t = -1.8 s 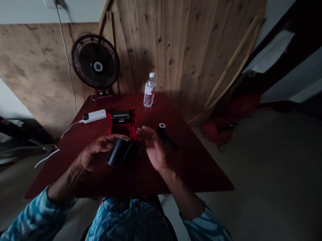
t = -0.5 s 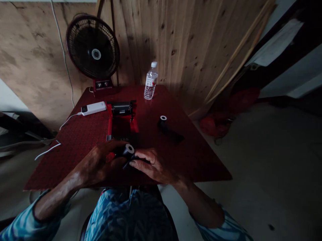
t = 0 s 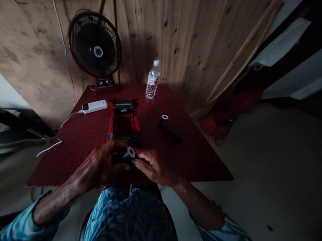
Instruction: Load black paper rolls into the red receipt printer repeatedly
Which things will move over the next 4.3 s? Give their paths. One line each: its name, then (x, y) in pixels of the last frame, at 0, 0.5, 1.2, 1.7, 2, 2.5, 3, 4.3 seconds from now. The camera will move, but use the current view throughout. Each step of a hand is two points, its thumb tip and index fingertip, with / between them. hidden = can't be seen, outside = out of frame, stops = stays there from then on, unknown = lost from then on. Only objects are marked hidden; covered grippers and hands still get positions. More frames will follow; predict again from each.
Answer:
black paper roll: (128, 155) (132, 162) (133, 165) (130, 167) (126, 166) (122, 168) (129, 160) hidden
left hand: (124, 163)/(125, 150) (128, 170)/(126, 144) (129, 167)/(128, 162) (119, 160)/(121, 158) (115, 171)/(119, 182) (119, 169)/(120, 165) (126, 172)/(126, 162) unknown
right hand: (131, 160)/(123, 163) (134, 169)/(127, 159) (135, 173)/(129, 160) (134, 178)/(127, 162) (136, 173)/(128, 158) (146, 163)/(136, 153) (132, 172)/(132, 156) (168, 124)/(167, 114)

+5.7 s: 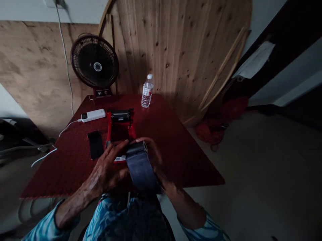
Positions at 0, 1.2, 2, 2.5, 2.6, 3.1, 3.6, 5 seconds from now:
black paper roll: (137, 151) (118, 153) (124, 140) (121, 132) (120, 131) (120, 134) (121, 134) (121, 145)
left hand: (129, 165)/(130, 142) (113, 160)/(109, 155) (127, 154)/(126, 146) unknown
right hand: (137, 152)/(137, 143) (130, 167)/(130, 143) (131, 153)/(129, 142) (152, 135)/(149, 131) (152, 136)/(149, 132) (150, 139)/(146, 135) (147, 137)/(143, 133) (139, 118)/(131, 123)

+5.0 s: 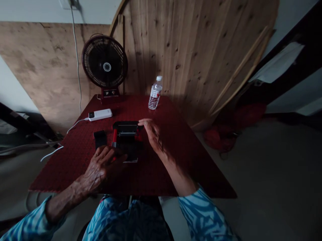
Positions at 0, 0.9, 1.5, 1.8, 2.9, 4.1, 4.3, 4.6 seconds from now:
black paper roll: (127, 147) hidden hidden hidden hidden (160, 140) (169, 139) (169, 139)
left hand: (120, 161)/(128, 157) (111, 150)/(115, 140) (115, 141)/(115, 133) (116, 142)/(116, 132) unknown
right hand: (146, 121)/(137, 125) (146, 145)/(139, 141) (148, 143)/(143, 136) (149, 142)/(143, 136) (145, 140)/(139, 135) (157, 139)/(157, 133) (167, 136)/(169, 133) (167, 138)/(168, 134)

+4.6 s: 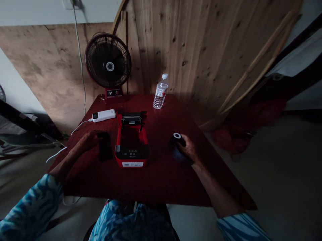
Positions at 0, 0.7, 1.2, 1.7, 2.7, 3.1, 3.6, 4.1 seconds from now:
black paper roll: (104, 141) (116, 133) (145, 135) (136, 138) (140, 143) (142, 142) (144, 143) (139, 146)
left hand: (102, 138)/(104, 133) (103, 129)/(105, 122) (110, 133)/(115, 130) (126, 136)/(130, 135) (130, 146)/(129, 147) (134, 150)/(132, 145) (134, 142)/(134, 146) (131, 163)/(136, 161)
right hand: (174, 140)/(175, 136) (181, 142)/(180, 132) (178, 142)/(176, 135) (178, 144)/(173, 140) (178, 144)/(175, 142) (179, 145)/(174, 139) (179, 145)/(175, 139) (197, 137)/(195, 128)

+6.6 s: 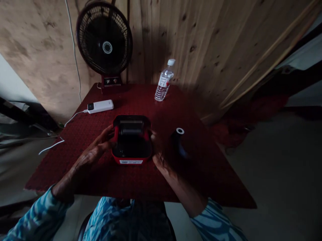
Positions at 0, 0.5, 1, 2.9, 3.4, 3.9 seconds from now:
black paper roll: (178, 137) (178, 137) (178, 137) (178, 137) (179, 137) (153, 148)

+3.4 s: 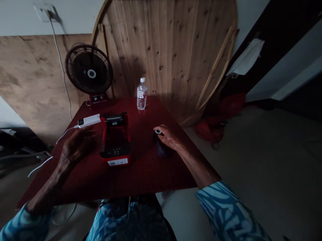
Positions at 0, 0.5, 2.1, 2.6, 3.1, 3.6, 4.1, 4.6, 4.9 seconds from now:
black paper roll: (158, 137) (128, 142) (115, 136) (116, 141) (115, 146) (115, 147) (117, 152) hidden hidden
left hand: (93, 137)/(92, 128) (121, 155)/(125, 134) (115, 137)/(116, 136) (112, 151)/(115, 150) (110, 162)/(116, 157) (105, 164)/(116, 155) (109, 165)/(117, 155) (103, 155)/(108, 144) (95, 146)/(95, 137)
right hand: (159, 136)/(152, 131) (133, 141)/(132, 129) (146, 140)/(141, 134) (146, 141)/(142, 135) (129, 114)/(125, 114) (129, 120)/(125, 119) (135, 134)/(128, 135) (136, 139)/(128, 138) (135, 141)/(129, 136)

